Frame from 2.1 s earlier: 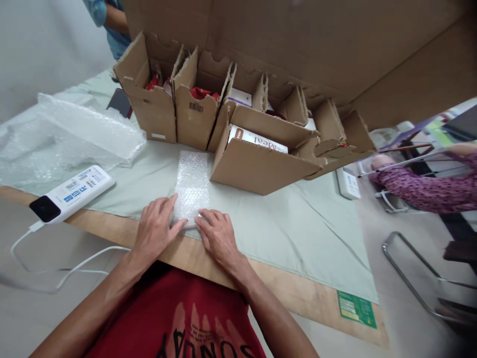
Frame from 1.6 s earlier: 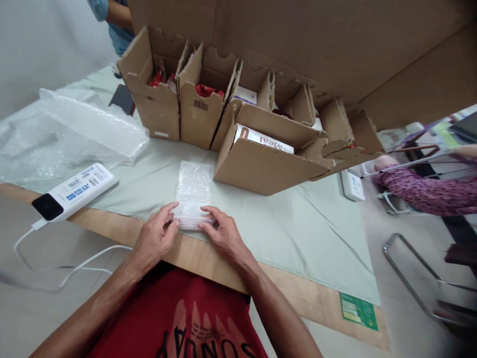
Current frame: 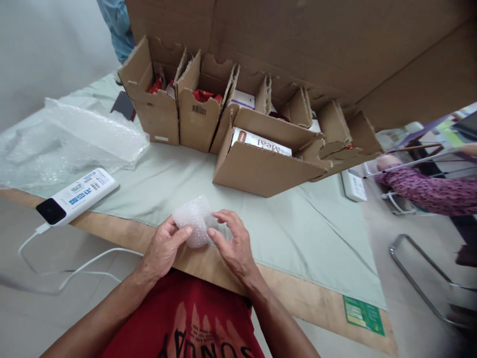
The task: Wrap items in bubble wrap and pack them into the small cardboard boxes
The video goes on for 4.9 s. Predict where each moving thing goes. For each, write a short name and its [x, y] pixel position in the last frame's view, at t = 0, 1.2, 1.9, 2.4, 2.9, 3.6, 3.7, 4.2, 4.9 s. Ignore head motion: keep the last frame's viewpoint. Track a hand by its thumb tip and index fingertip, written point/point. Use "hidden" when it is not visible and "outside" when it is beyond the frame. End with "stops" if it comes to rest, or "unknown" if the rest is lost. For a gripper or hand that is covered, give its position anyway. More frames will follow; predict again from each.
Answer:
small bubble wrap piece: [194, 221] [318, 150] [301, 155] [305, 157] hidden hidden hidden [331, 233] [350, 262]
cardboard box with Super Meal carton: [268, 159] [268, 159] [268, 159] [268, 159] [266, 162] [264, 161] [306, 180] [270, 208] [284, 227]
left hand: [194, 224]/[196, 212] [217, 231]/[224, 227] [216, 230]/[224, 227] [220, 215]/[219, 195] [247, 163]/[237, 141] unknown
right hand: [209, 226]/[209, 214] [330, 150]/[332, 150] [295, 158]/[305, 148] [324, 140]/[326, 150] [294, 181]/[293, 169] [314, 207]/[308, 194] [338, 220]/[329, 209] [305, 251]/[324, 230] [309, 272]/[392, 259]

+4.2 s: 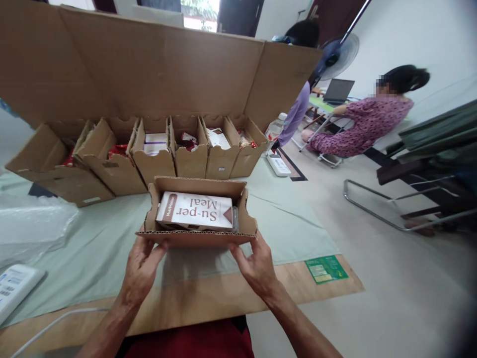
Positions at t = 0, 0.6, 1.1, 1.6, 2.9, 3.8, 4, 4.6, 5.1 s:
small bubble wrap piece: [235, 219] [265, 233] hidden hidden hidden hidden hidden hidden hidden
cardboard box with Super Meal carton: [198, 219] [223, 227] [302, 195] [293, 177] [271, 147] stops
cardboard box with rice cracker packet: [247, 145] [247, 145] [247, 145] [250, 146] [250, 152] [244, 194] [234, 190] [210, 203] [194, 178]
left hand: [166, 235]/[159, 214] [189, 232]/[181, 214] [248, 198]/[251, 178] [246, 159]/[251, 154] [237, 228]/[245, 215] [217, 231]/[214, 208] [191, 209]/[185, 191] [178, 237]/[167, 216] [166, 239]/[157, 213]
right hand: [232, 242]/[237, 218] [253, 257]/[287, 215] [306, 210]/[362, 199] [292, 187]/[341, 177] [256, 164]/[252, 159] [268, 233]/[273, 220] [258, 225]/[269, 204] [232, 226]/[233, 218] [225, 215]/[226, 215]

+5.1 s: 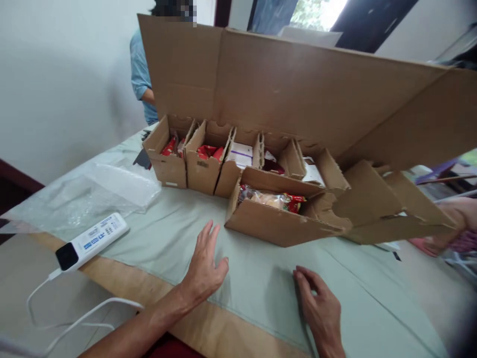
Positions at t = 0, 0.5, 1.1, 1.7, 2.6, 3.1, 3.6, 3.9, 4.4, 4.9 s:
large bubble wrap sheet: [127, 185] [127, 185] [166, 210] [162, 221] stops
small bubble wrap piece: hidden hidden [117, 183] [112, 182] [255, 274] [262, 278] [259, 296] [255, 296] [248, 296] [249, 295]
left hand: [221, 258]/[221, 226] [198, 304]/[212, 279] [168, 262]/[166, 238] [167, 260]/[164, 238] [208, 275]/[212, 252] [218, 255]/[220, 245] [204, 284]/[224, 265] [191, 300]/[220, 292] [243, 282]/[245, 258] [246, 286]/[249, 258]
right hand: [294, 268]/[291, 266] [171, 198]/[163, 200] [187, 223]/[186, 215] [135, 187]/[121, 185] [295, 311]/[290, 306] [291, 293]/[286, 285] [299, 324]/[284, 313] [300, 328]/[284, 317] [248, 284]/[248, 259] [258, 282]/[257, 258]

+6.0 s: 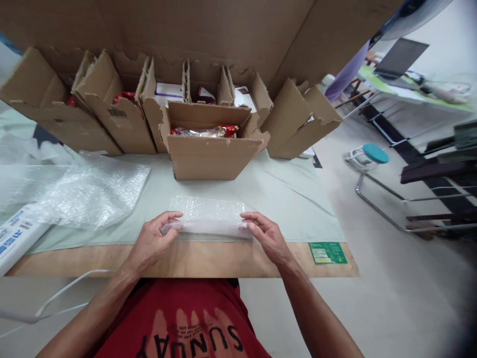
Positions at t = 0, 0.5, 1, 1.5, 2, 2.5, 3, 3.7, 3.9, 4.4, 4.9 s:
small bubble wrap piece: [209, 217] [213, 216] [207, 216] [208, 231] [203, 216] [202, 213] [203, 219] [196, 222] [208, 229] [289, 133] [233, 147]
left hand: [177, 226]/[181, 215] [179, 213]/[179, 200] [176, 215]/[172, 203] [200, 195]/[206, 184] [189, 254]/[201, 229] [192, 223]/[192, 207] [189, 231]/[194, 227] [194, 225]/[196, 217] [203, 230]/[209, 219] [186, 149]/[188, 128] [187, 159]/[196, 153]
right hand: [249, 225]/[241, 218] [245, 226]/[244, 206] [238, 212]/[239, 209] [217, 262]/[212, 243] [221, 236]/[212, 226] [215, 238]/[206, 226] [216, 230]/[212, 226] [209, 229]/[203, 224] [209, 238]/[214, 208] [286, 137]/[284, 127] [244, 139]/[240, 147]

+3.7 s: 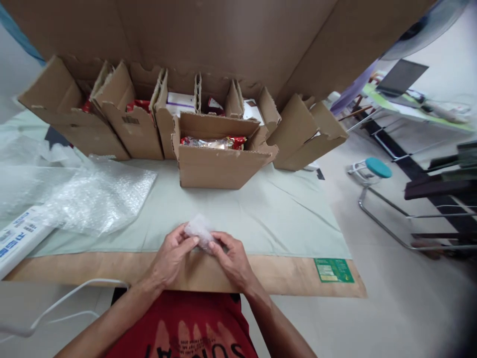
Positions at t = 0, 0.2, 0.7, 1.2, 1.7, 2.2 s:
small bubble wrap piece: [200, 233] [212, 241] [301, 152] [240, 159] [238, 165] hidden
left hand: [198, 236]/[200, 227] [208, 241]/[213, 230] [196, 160]/[200, 139] [195, 169]/[205, 164] [199, 162]/[207, 155] [196, 166]/[187, 138]
right hand: [212, 240]/[207, 235] [214, 250]/[219, 219] [298, 156]/[297, 145] [251, 151]/[247, 158] [247, 160]/[241, 164] [261, 167]/[262, 155]

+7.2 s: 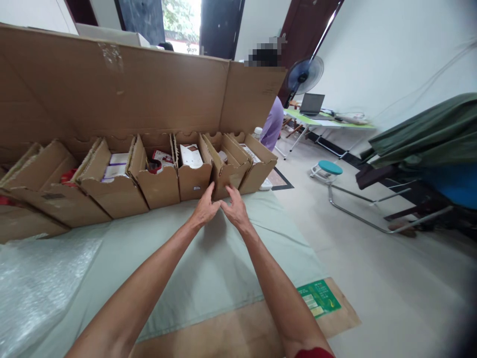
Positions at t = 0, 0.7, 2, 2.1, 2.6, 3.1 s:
cardboard box with white carton: [193, 167] [193, 167] [228, 255] [211, 242] [146, 207] [142, 205]
left hand: [219, 201]/[215, 181] [220, 202]/[217, 180] [178, 281]/[177, 247] [166, 279]/[165, 248] [128, 261]/[101, 238] [56, 344]/[66, 313]
right hand: [221, 201]/[222, 186] [233, 173]/[231, 174] [264, 302]/[263, 283] [243, 272]/[243, 263] [190, 227]/[190, 218] [83, 292]/[62, 287]

